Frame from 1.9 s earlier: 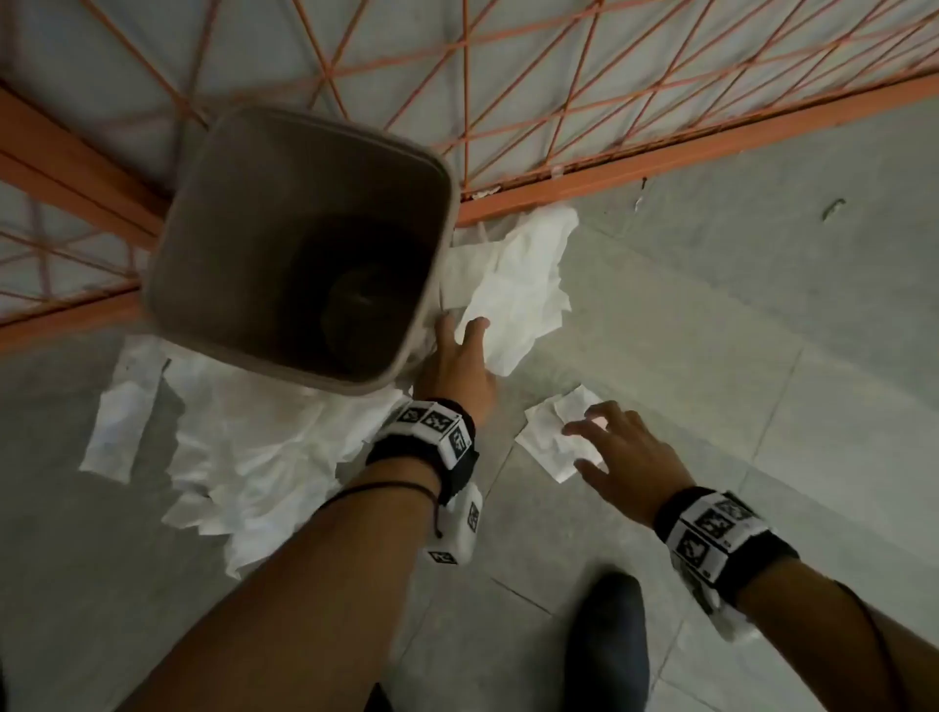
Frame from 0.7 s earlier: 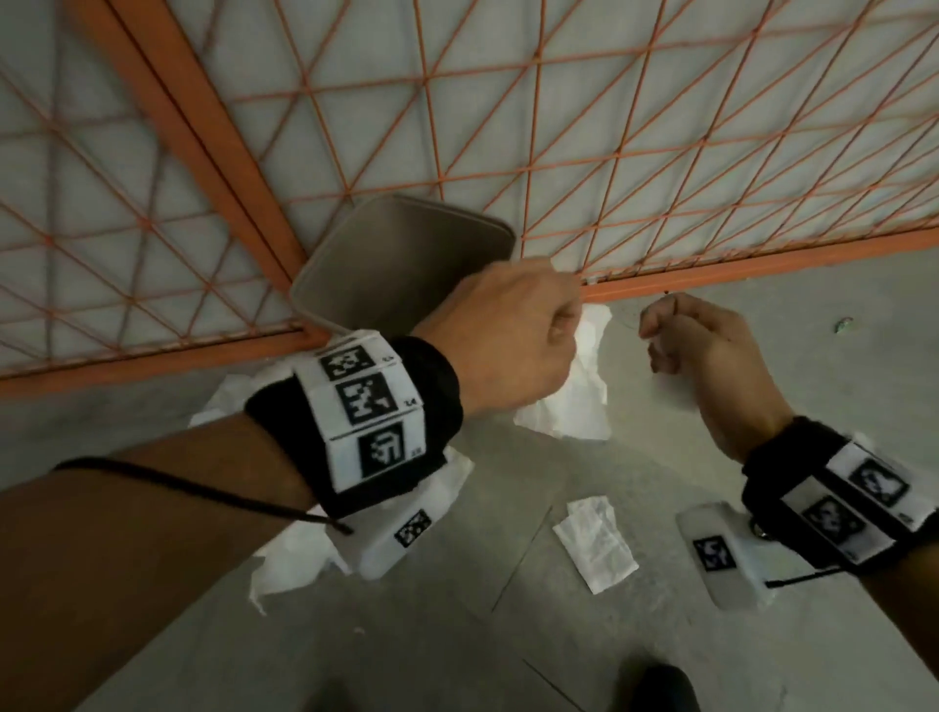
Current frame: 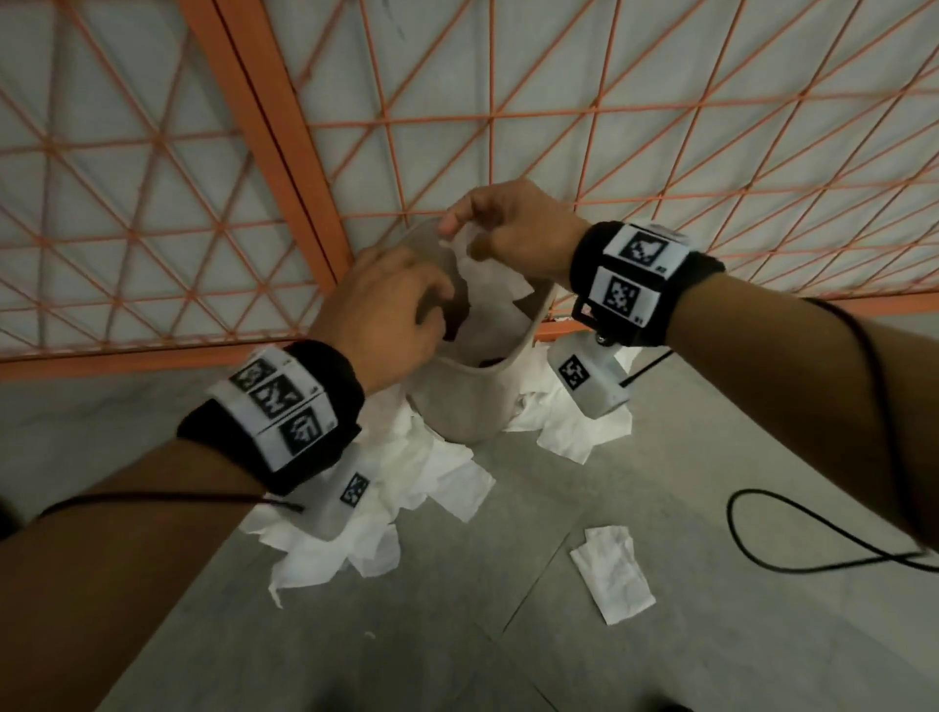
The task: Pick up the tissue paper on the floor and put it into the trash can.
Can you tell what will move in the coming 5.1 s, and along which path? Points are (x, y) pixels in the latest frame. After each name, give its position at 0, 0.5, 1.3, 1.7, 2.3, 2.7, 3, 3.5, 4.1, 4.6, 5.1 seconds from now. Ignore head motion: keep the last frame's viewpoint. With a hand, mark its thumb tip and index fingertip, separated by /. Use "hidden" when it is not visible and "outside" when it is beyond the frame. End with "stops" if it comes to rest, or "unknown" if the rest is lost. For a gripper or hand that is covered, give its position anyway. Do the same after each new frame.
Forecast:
thin white tissue piece: (491, 279) (479, 354) (479, 354) (479, 354) hidden hidden hidden hidden hidden hidden hidden
crumpled white tissue: (580, 423) (580, 423) (601, 376) (608, 385) (500, 217) (476, 353) (466, 350) (466, 350) (466, 350) hidden hidden
white tissue sheet: hidden hidden hidden hidden (569, 432) (569, 432) (569, 432) (569, 432) (592, 487) (536, 291) (444, 340)
torn white tissue: hidden hidden hidden hidden (585, 376) (585, 376) (585, 376) (585, 376) (605, 416) (629, 303) (447, 264)
left hand: (438, 312)/(450, 298) (574, 478)/(594, 458) (571, 411)/(585, 366) (582, 428)/(598, 419) (453, 271)/(461, 241) (480, 412)/(484, 414) (554, 507)/(565, 494) (555, 436)/(551, 399) (563, 488)/(570, 475) (467, 280)/(484, 275) (396, 361)/(415, 354)
right hand: (482, 249)/(446, 236) (651, 315)/(629, 304) (610, 427)/(608, 420) (664, 384)/(649, 375) (510, 178)/(520, 178) (480, 316)/(466, 298) (598, 252)/(581, 238) (606, 398)/(582, 362) (615, 421)/(604, 410) (625, 315)/(614, 289) (469, 262)/(454, 242)

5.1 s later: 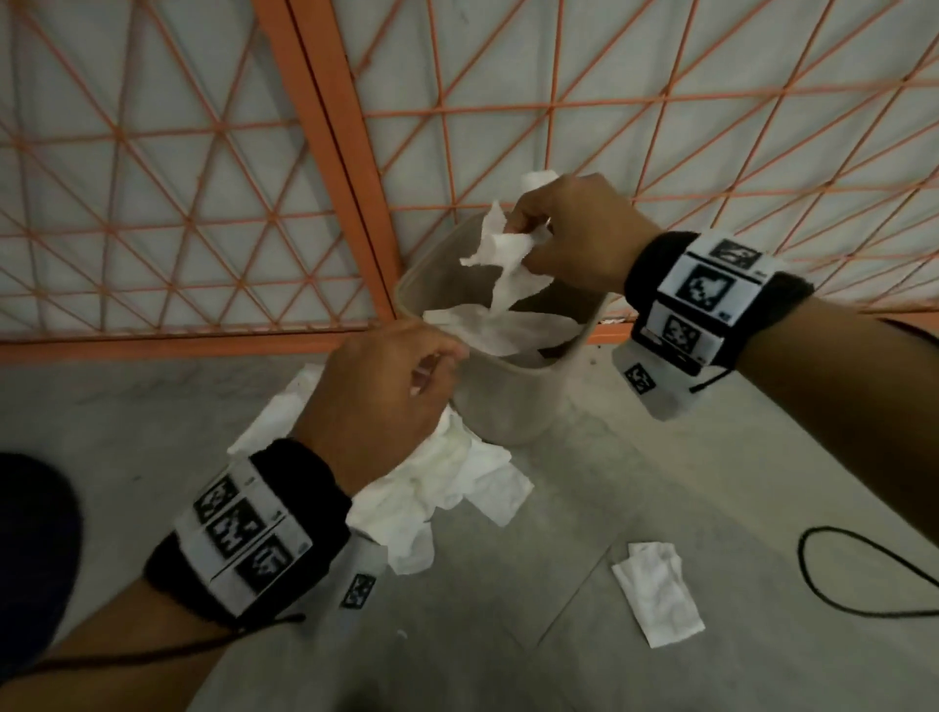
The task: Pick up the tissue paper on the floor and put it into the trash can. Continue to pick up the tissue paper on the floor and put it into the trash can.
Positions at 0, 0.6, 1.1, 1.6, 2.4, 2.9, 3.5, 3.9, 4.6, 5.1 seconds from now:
folded white tissue: (657, 593) (657, 593) (654, 612) (602, 292) hidden hidden hidden hidden hidden hidden
small crumpled tissue: hidden (488, 462) (478, 425) (514, 295) hidden hidden hidden hidden hidden hidden
white tissue sheet: (500, 493) (500, 493) (500, 493) (500, 493) (500, 493) (500, 493) (542, 572) (477, 321) hidden hidden
white tissue piece: hidden hidden hidden hidden hidden hidden (415, 480) (375, 491) (533, 283) hidden
left hand: (449, 357)/(469, 350) (477, 477)/(477, 443) (483, 442)/(452, 456) (497, 303)/(519, 293) (385, 468)/(388, 424) (339, 467)/(346, 468) (394, 479)/(413, 452) (364, 501)/(374, 484) (507, 227)/(544, 221) (324, 356)/(334, 330)
right hand: (526, 256)/(510, 236) (679, 477)/(658, 460) (672, 612)/(658, 604) (640, 288)/(627, 284) (486, 486)/(468, 480) (510, 546)/(495, 514) (573, 553)/(556, 563) (529, 250)/(521, 248) (603, 343)/(577, 330) (427, 477)/(406, 460)

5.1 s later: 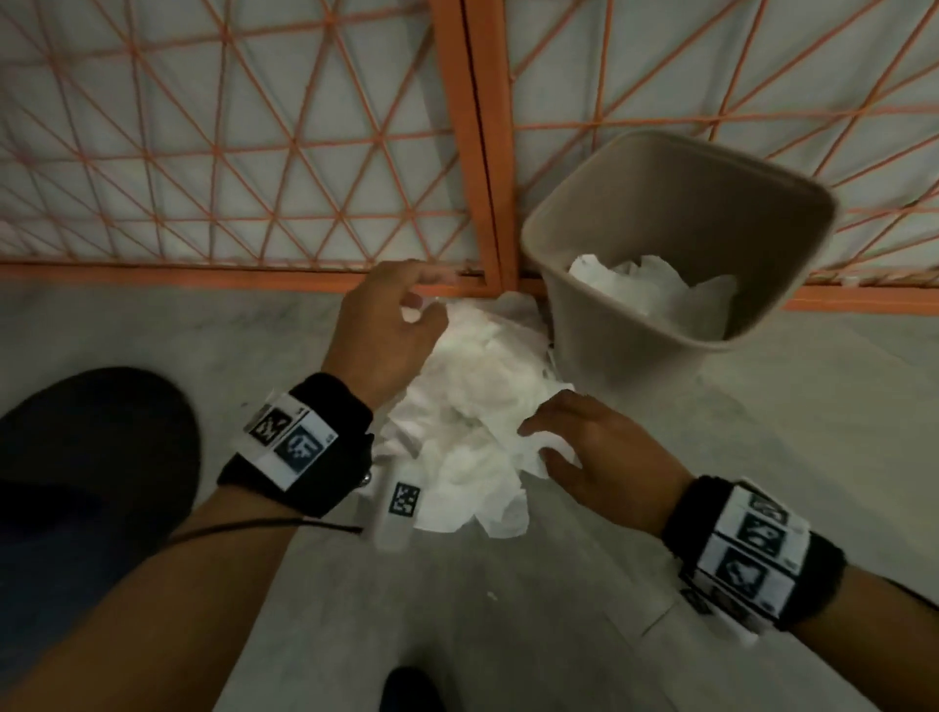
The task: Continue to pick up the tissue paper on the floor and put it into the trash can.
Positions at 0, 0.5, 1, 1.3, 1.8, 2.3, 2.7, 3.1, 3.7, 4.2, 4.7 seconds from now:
long white tissue strip: (375, 359) (375, 359) (353, 356) (382, 373) (635, 251) (649, 253) (654, 262) (654, 262) (654, 262) hidden hidden
white tissue piece: hidden (528, 450) (512, 455) (572, 343) (702, 282) hidden hidden hidden hidden hidden hidden
white tissue piece: hidden hidden hidden hidden hidden hidden hidden (454, 471) (550, 503) (726, 230) hidden
crumpled white tissue: hidden hidden hidden hidden hidden hidden hidden (406, 424) (465, 460) (572, 422) (721, 142)
left hand: (440, 303)/(452, 273) (369, 387)/(388, 341) (365, 386)/(362, 390) (388, 390)/(385, 402) (647, 256)/(665, 227) (665, 248)/(683, 205) (401, 428)/(419, 406) (409, 476)/(434, 436) (454, 463)/(455, 450) (504, 416)/(537, 412) (724, 146)/(720, 124)
right hand: (543, 450)/(518, 426) (532, 448)/(515, 447) (545, 457)/(511, 458) (617, 355)/(582, 349) (744, 270)/(716, 252) (619, 501)/(587, 491) (467, 505)/(441, 467) (484, 482)/(470, 476) (598, 503)/(564, 505) (780, 188)/(723, 184) (782, 301)/(745, 240)

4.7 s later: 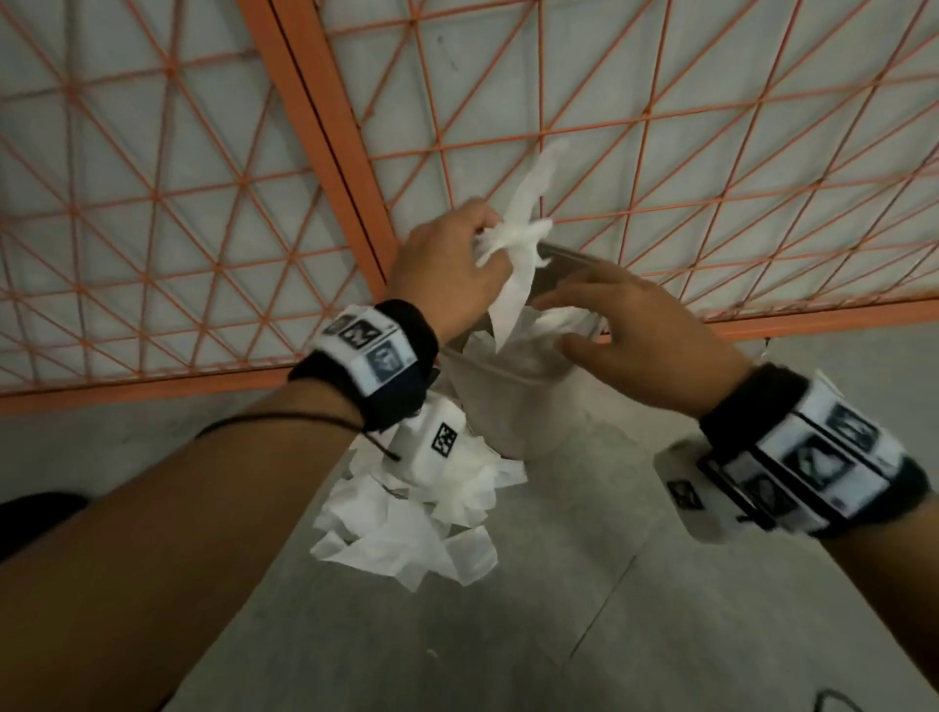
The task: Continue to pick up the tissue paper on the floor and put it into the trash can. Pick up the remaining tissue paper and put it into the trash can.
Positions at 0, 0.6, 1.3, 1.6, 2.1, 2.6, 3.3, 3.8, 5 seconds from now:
crumpled white tissue: (516, 247) (523, 344) (523, 344) (523, 344) hidden hidden hidden hidden hidden
small white tissue piece: (471, 555) (471, 555) (475, 553) (476, 559) (530, 301) (517, 296) hidden hidden hidden
white tissue sheet: (384, 536) (384, 536) (393, 541) (355, 521) (454, 299) (485, 329) hidden hidden hidden
small folded tissue: hidden hidden hidden hidden (401, 577) (401, 577) (419, 566) (335, 580) hidden
flat thin tissue sheet: hidden hidden hidden hidden (373, 529) (373, 529) (373, 529) (373, 529) (522, 301)
left hand: (506, 252)/(503, 239) (372, 420)/(378, 396) (359, 519)/(354, 522) (355, 488)/(340, 500) (473, 234)/(456, 225) (500, 328)/(490, 298) (403, 584)/(408, 556) (314, 588)/(333, 573) (371, 400)/(379, 392)
right hand: (563, 345)/(534, 308) (434, 560)/(411, 554) (492, 580)/(462, 549) (510, 546)/(492, 559) (557, 308)/(538, 299) (540, 278)/(526, 275) (396, 466)/(384, 464) (426, 590)/(407, 555) (530, 266)/(512, 263)

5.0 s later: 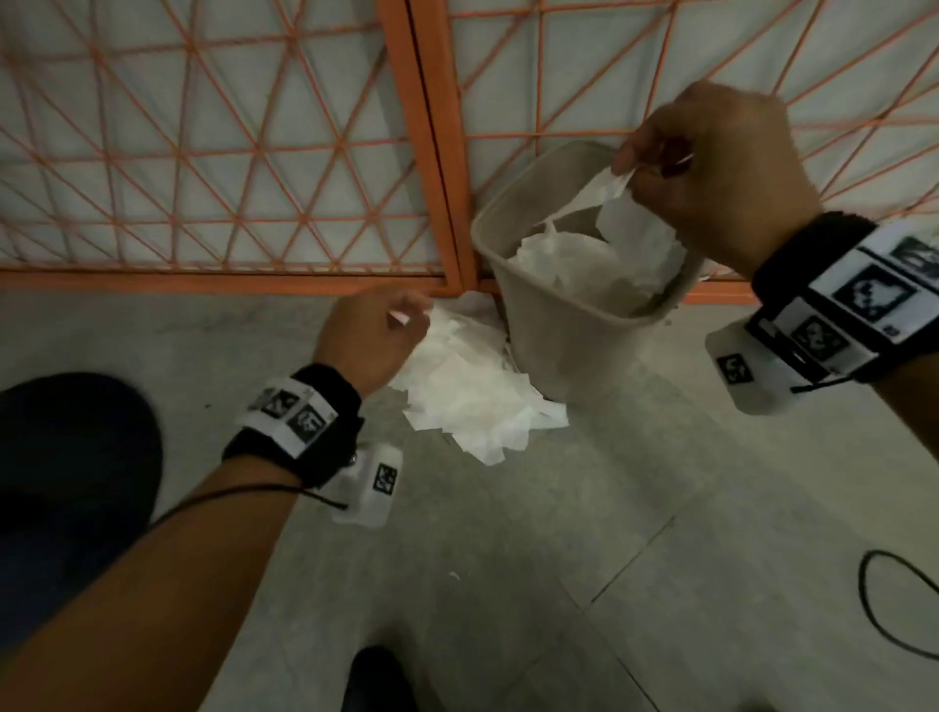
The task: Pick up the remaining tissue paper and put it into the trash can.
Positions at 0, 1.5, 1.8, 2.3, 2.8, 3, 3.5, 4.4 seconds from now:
white tissue piece: hidden (404, 365) (403, 365) (362, 462) (477, 272) (561, 141) (619, 117) hidden
large crumpled tissue bunch: hidden (451, 377) (452, 383) (444, 377) (505, 397) (604, 288) (691, 107) (567, 243)
left hand: (423, 318)/(433, 311) (410, 390)/(406, 357) (386, 369)/(396, 363) (364, 443)/(362, 444) (493, 271)/(509, 257) (599, 147)/(617, 138) (656, 129)/(665, 100) (424, 360)/(432, 332)
right hand: (649, 174)/(624, 169) (465, 420)/(453, 388) (467, 403)/(457, 395) (469, 403)/(476, 390) (571, 386)/(584, 397) (665, 247)/(673, 299) (706, 71)/(690, 51) (554, 217)/(523, 195)

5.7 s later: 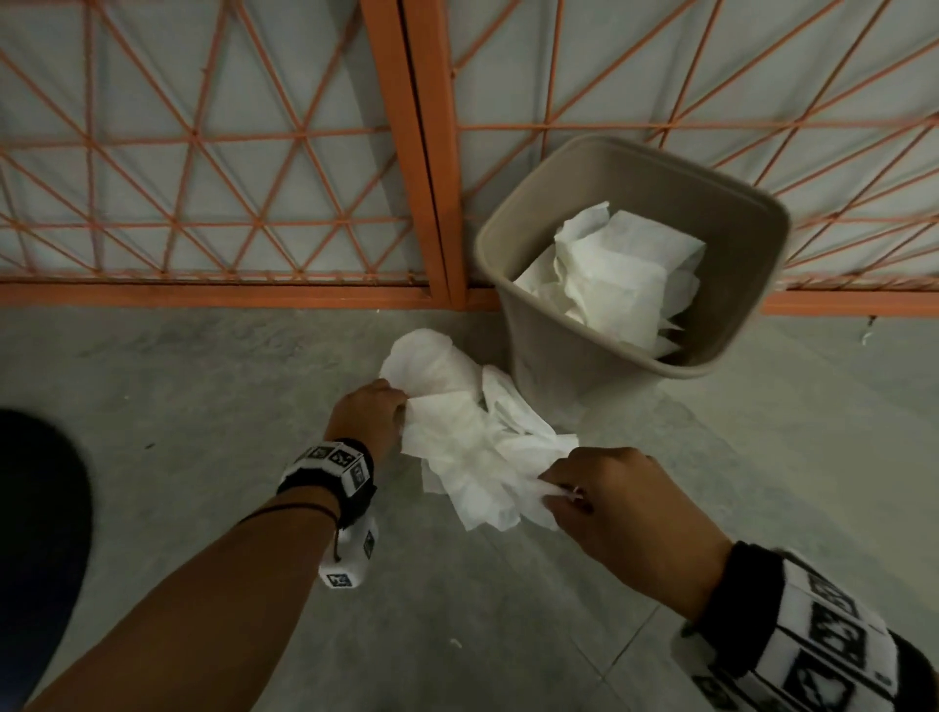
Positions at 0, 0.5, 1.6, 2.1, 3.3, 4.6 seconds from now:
long white tissue sheet: (525, 492) (595, 269) (644, 267) (644, 267) hidden hidden
white tissue piece: (425, 367) (424, 428) hidden hidden hidden hidden
small white tissue piece: hidden hidden (452, 416) (452, 416) (687, 150) hidden
wide white tissue sheet: hidden hidden (494, 490) (487, 479) (758, 315) (613, 264)
left hand: (399, 411)/(403, 408) (387, 440)/(400, 451) (516, 280)/(544, 253) (442, 481)/(448, 428) (665, 149)/(693, 137) (426, 454)/(434, 428)
right hand: (552, 494)/(556, 511) (678, 235)/(655, 227) (519, 541)/(489, 513) (537, 551)/(515, 538) outside (516, 498)/(497, 478)

